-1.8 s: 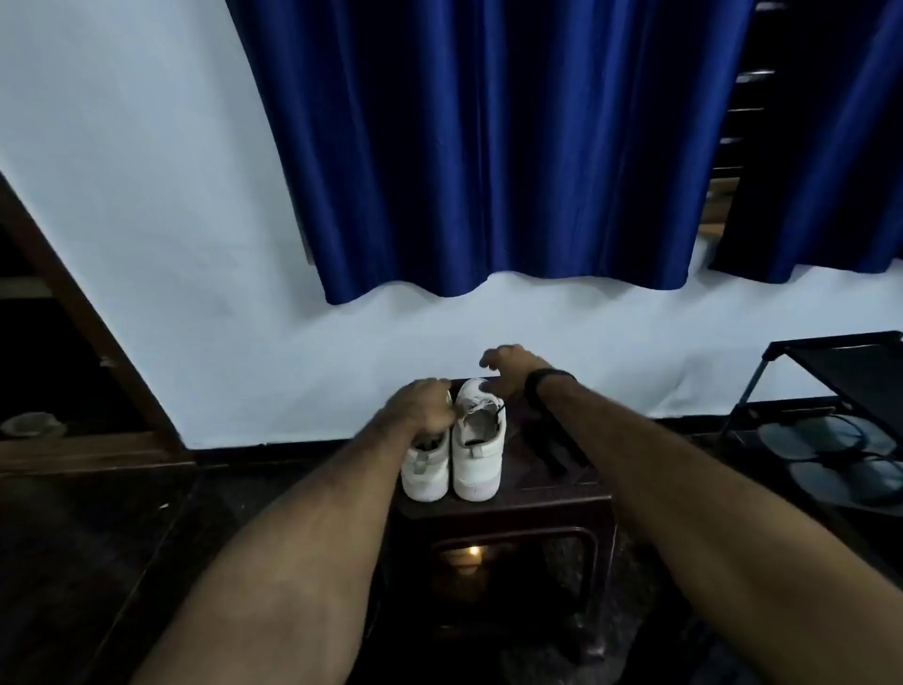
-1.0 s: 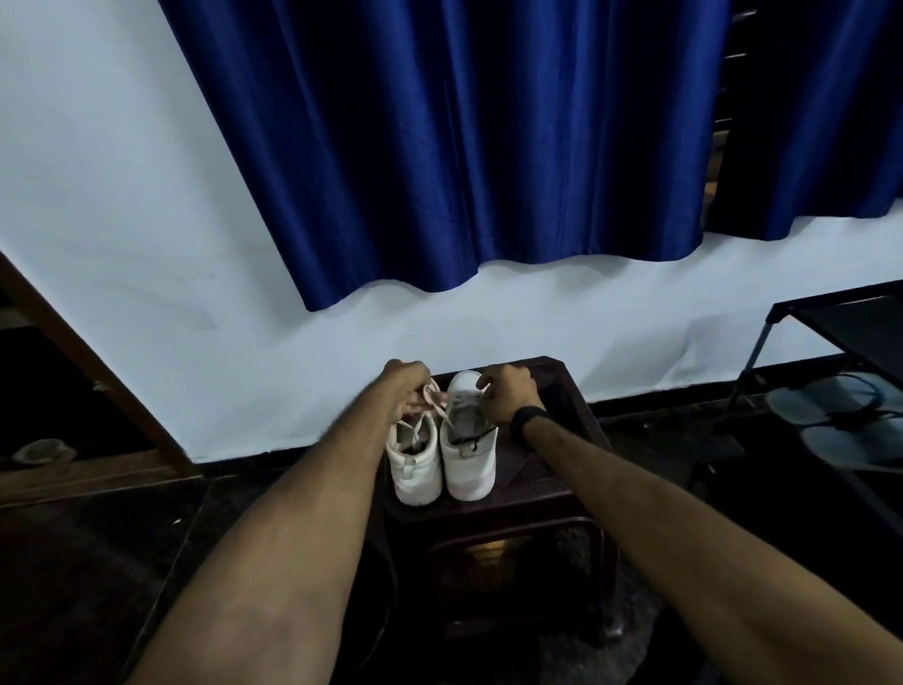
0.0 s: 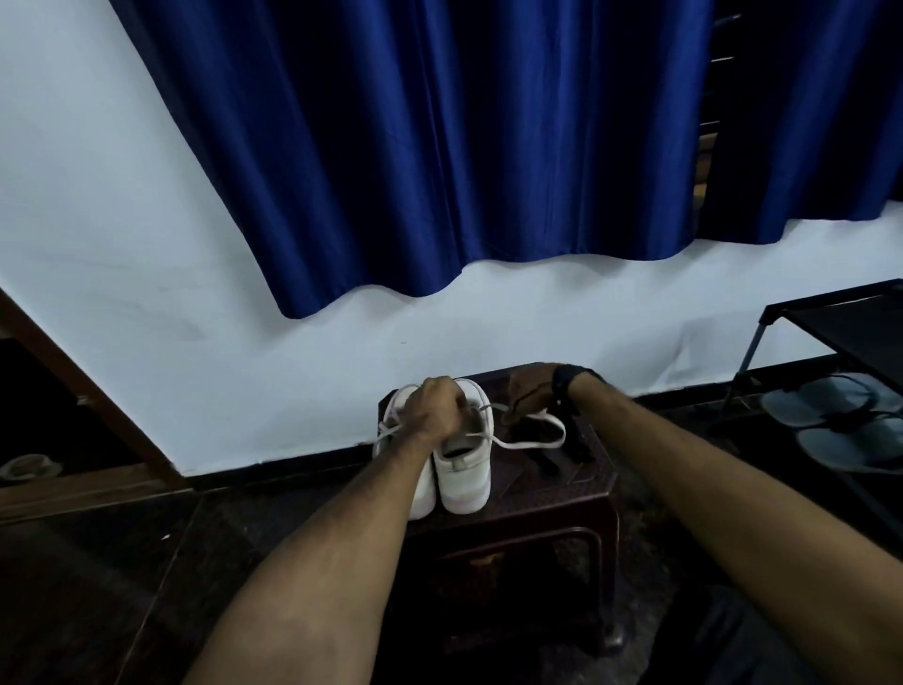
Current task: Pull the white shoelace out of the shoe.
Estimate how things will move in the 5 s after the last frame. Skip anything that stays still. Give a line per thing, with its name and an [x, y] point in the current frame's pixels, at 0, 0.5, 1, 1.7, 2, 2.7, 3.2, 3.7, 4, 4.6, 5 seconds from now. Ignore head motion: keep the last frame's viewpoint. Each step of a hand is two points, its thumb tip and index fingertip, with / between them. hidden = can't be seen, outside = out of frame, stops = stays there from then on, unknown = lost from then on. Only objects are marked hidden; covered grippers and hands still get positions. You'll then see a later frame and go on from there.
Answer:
white shoelace: [516, 441] [471, 410] [463, 400] [456, 378] [434, 363] [469, 382] [508, 403] [482, 409] [479, 412] [450, 408] [482, 418]
left hand: [468, 409]/[468, 411] [465, 402]/[460, 408] [466, 384]/[464, 395] [463, 335]/[450, 350] [446, 326]/[449, 340] [444, 437]/[455, 417] [468, 415]/[466, 414] [465, 415]/[462, 420] [467, 408]/[458, 423] [397, 367]/[398, 382] [472, 417]/[469, 412]
right hand: [505, 420]/[526, 415] [470, 416]/[472, 412] [485, 427]/[485, 421] [481, 428]/[481, 419] [480, 430]/[479, 402] [478, 375]/[469, 383] [552, 313]/[561, 340] [482, 429]/[485, 412] [482, 428]/[491, 411] [480, 419]/[486, 429] [482, 426]/[487, 429]

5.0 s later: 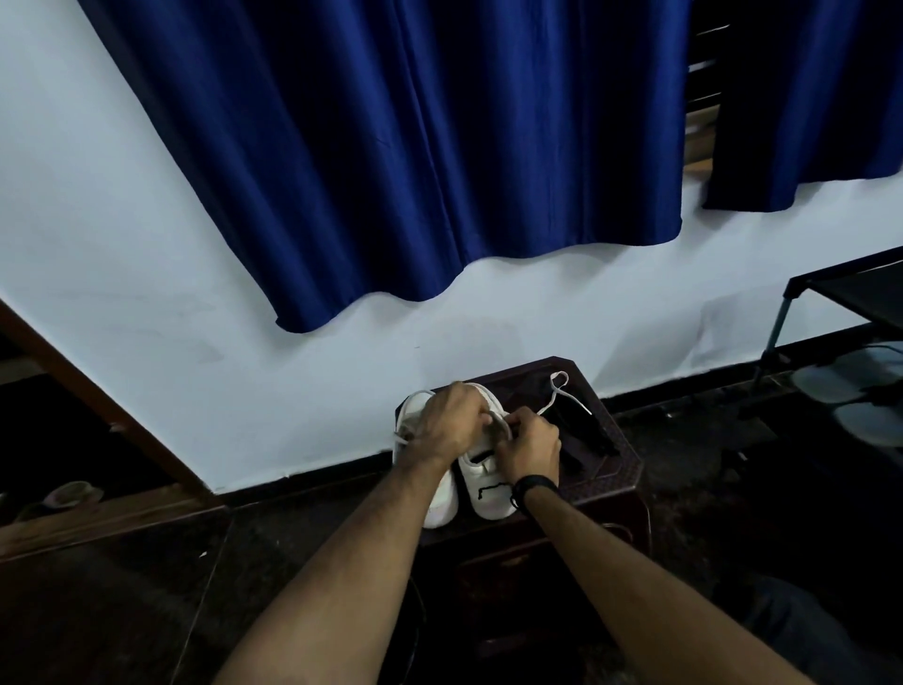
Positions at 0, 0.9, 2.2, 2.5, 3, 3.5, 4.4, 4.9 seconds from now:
white shoelace: [498, 418] [486, 410] [492, 405] [493, 405] [494, 377] [507, 376] [528, 440] [538, 454]
left hand: [488, 418]/[484, 413] [462, 418]/[455, 423] [444, 421]/[438, 428] [445, 422]/[438, 430] [445, 421]/[440, 429] [445, 422]/[441, 431] [446, 422]/[439, 431] [467, 421]/[471, 407]
right hand: [498, 427]/[504, 428] [503, 429]/[508, 407] [466, 385]/[468, 396] [476, 375]/[477, 393] [506, 321]/[508, 330] [525, 305]/[527, 328] [500, 370]/[496, 375] [501, 416]/[511, 412]

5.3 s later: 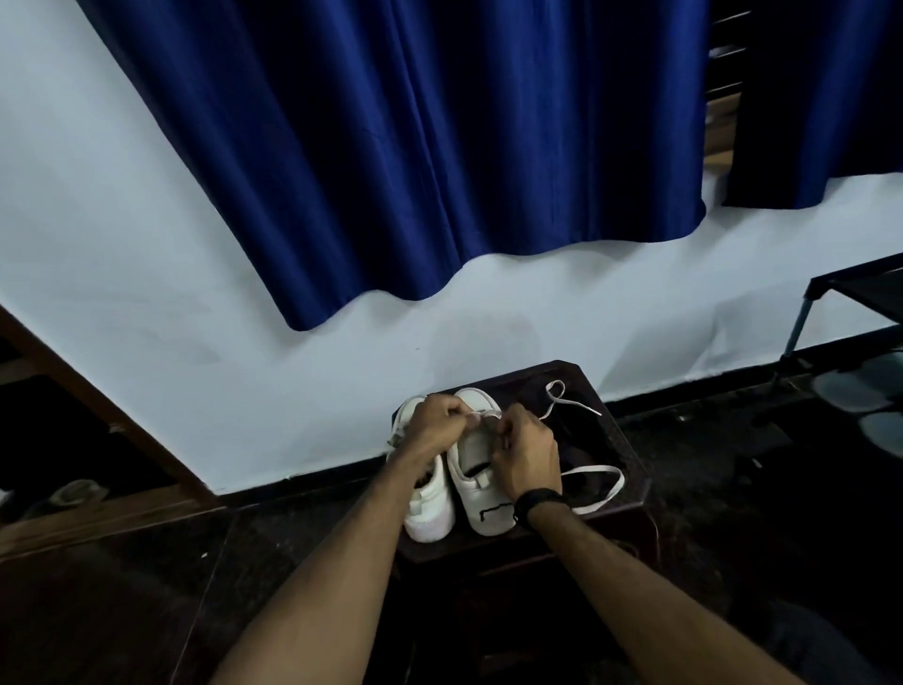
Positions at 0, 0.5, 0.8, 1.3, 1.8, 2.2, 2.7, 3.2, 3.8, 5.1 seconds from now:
white shoelace: [487, 415] [480, 414] [468, 409] [478, 415] [472, 419] [466, 420] [463, 418] [464, 421] [483, 412] [480, 402]
left hand: [480, 420]/[476, 426] [463, 397]/[460, 414] [437, 382]/[427, 404] [461, 401]/[455, 383] [400, 364]/[411, 354] [395, 413]/[384, 421] [453, 454]/[452, 441] [452, 442]/[454, 442] [452, 444]/[450, 444] [454, 452]/[450, 451]
right hand: [503, 430]/[507, 434] [505, 436]/[507, 436] [506, 434]/[507, 435] [505, 442]/[509, 437] [506, 438]/[509, 436] [503, 429]/[506, 432] [472, 409]/[475, 408] [462, 425]/[470, 421] [467, 413]/[478, 415] [464, 404]/[464, 402]

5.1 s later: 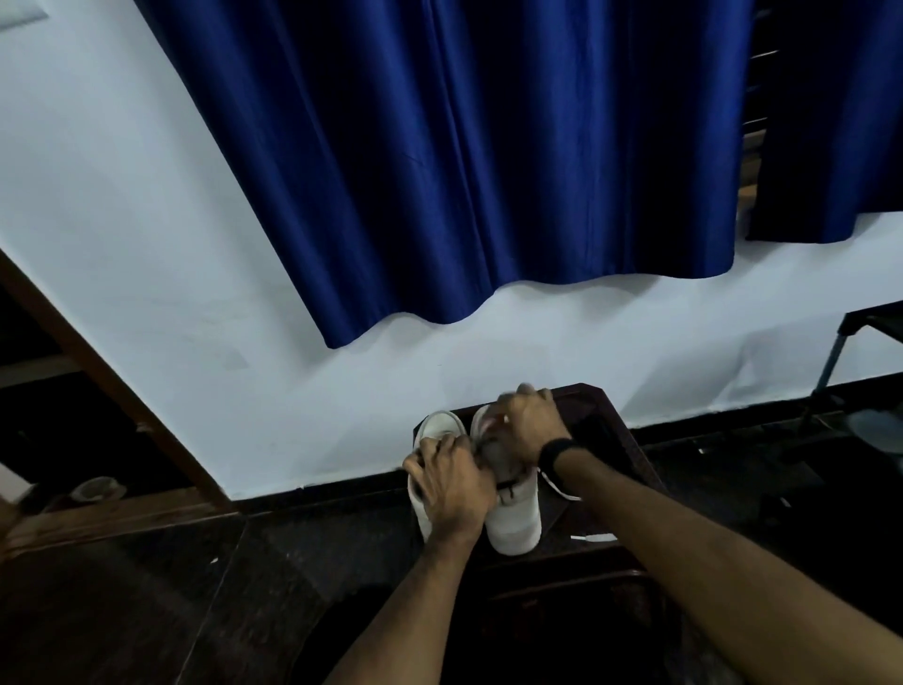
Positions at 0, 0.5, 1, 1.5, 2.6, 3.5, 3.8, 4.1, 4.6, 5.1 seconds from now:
white shoelace: [505, 421] [492, 450] [517, 399] [493, 440] [517, 431] [492, 401] [465, 421] [488, 436] [503, 431] [489, 433]
left hand: [477, 470]/[473, 468] [477, 463]/[474, 467] [474, 465]/[474, 459] [478, 465]/[473, 465] [499, 425]/[506, 418] [473, 363]/[474, 369] [427, 362]/[431, 375] [469, 399]/[463, 383] [490, 411]/[492, 421] [441, 393]/[440, 379]
right hand: [490, 421]/[489, 420] [493, 459]/[486, 441] [520, 371]/[518, 377] [497, 447]/[497, 433] [516, 443]/[529, 436] [508, 457]/[536, 443] [511, 466]/[526, 451] [517, 460]/[524, 441] [509, 431]/[516, 429] [512, 439]/[517, 439]

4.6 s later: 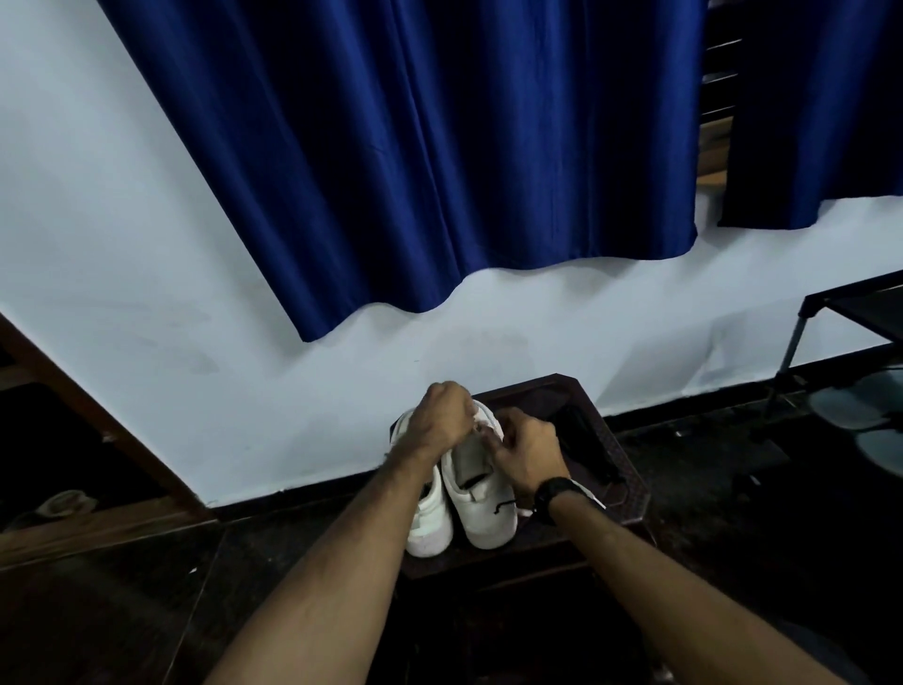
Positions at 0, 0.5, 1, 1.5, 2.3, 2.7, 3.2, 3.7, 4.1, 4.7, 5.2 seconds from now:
white shoelace: [478, 425] [464, 429] [473, 415] [445, 433] [519, 426] [522, 467] [518, 477] [516, 461] [496, 430] [485, 423] [500, 422]
left hand: [464, 406]/[467, 416] [414, 390]/[414, 376] [451, 395]/[464, 396] [424, 403]/[391, 385] [482, 435]/[481, 430] [474, 421]/[479, 425] [471, 418]/[476, 426] [468, 414]/[474, 420] [481, 423]/[483, 430] [455, 429]/[468, 410] [488, 418]/[488, 418]
right hand: [483, 425]/[490, 423] [487, 434]/[492, 433] [487, 434]/[499, 442] [490, 438]/[489, 401] [528, 412]/[517, 409] [519, 418]/[520, 421] [495, 432]/[496, 436] [509, 421]/[498, 423] [485, 433]/[497, 438] [509, 430]/[507, 423] [509, 428]/[516, 423]

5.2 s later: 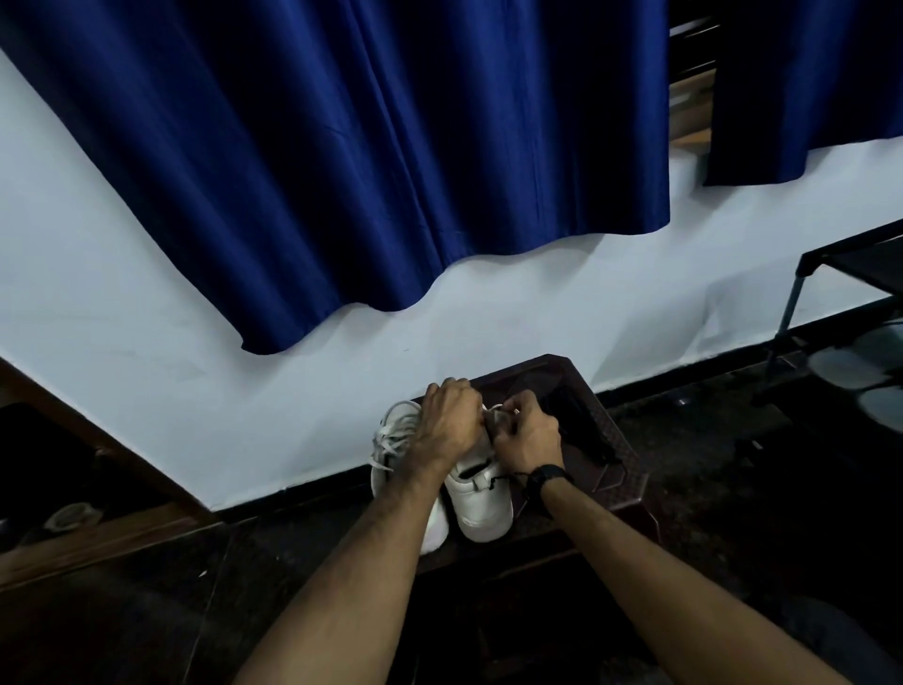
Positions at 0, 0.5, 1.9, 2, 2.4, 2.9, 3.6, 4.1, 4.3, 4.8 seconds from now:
white shoelace: [490, 410] [471, 413] [439, 420] [454, 419] [469, 415] [444, 419] [428, 415] [412, 411] stops
left hand: [477, 407]/[477, 407] [468, 412]/[465, 420] [379, 390]/[362, 375] [428, 394]/[420, 362] [452, 409]/[453, 416] [402, 389]/[381, 364] [391, 345]/[394, 344] [437, 442]/[442, 435] [436, 443]/[417, 394] [444, 449]/[441, 397]
right hand: [498, 416]/[506, 410] [491, 420]/[500, 411] [484, 427]/[497, 414] [485, 428]/[496, 414] [479, 420]/[492, 418] [486, 418]/[488, 422] [489, 420]/[494, 422] [449, 416]/[452, 400] [454, 407]/[449, 404] [466, 397]/[458, 390]

